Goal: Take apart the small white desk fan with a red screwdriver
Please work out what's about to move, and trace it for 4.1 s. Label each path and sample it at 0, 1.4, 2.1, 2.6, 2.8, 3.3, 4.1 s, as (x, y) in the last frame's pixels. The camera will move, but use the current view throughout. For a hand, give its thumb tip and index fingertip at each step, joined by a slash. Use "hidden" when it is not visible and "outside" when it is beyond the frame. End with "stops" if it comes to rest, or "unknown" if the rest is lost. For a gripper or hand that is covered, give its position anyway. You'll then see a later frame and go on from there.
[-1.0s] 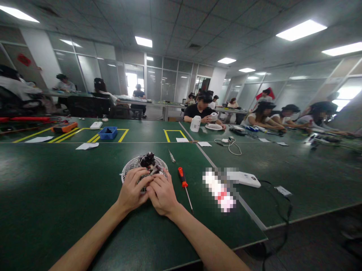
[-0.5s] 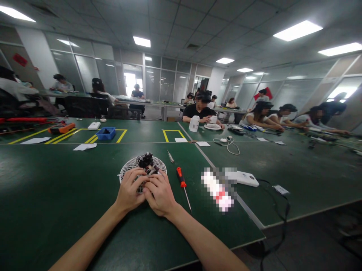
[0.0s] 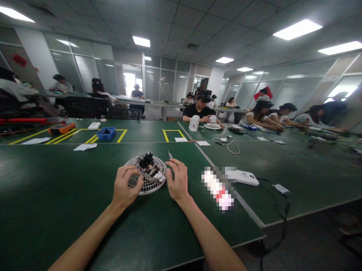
left hand: (140, 175)/(139, 175) (145, 176)/(143, 176) (147, 176)/(146, 176) (149, 178)/(148, 177) stops
right hand: (168, 169)/(164, 163) (177, 159)/(181, 161) (190, 152)/(187, 160) stops

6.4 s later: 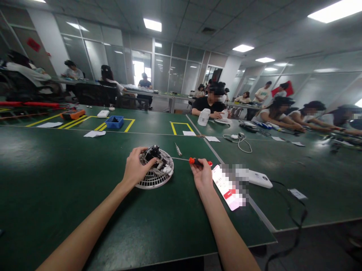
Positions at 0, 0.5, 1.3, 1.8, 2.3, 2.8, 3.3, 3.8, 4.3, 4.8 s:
white desk fan head with exposed motor: (152, 167) (147, 174) stops
right hand: (198, 159)/(202, 160) (196, 159)/(200, 161) (193, 156)/(197, 160) (194, 159)/(197, 161) (193, 158)/(195, 161) (197, 157)/(194, 160) (195, 155)/(193, 159) (194, 154)/(194, 160) (189, 156)/(193, 161) (191, 156)/(193, 160)

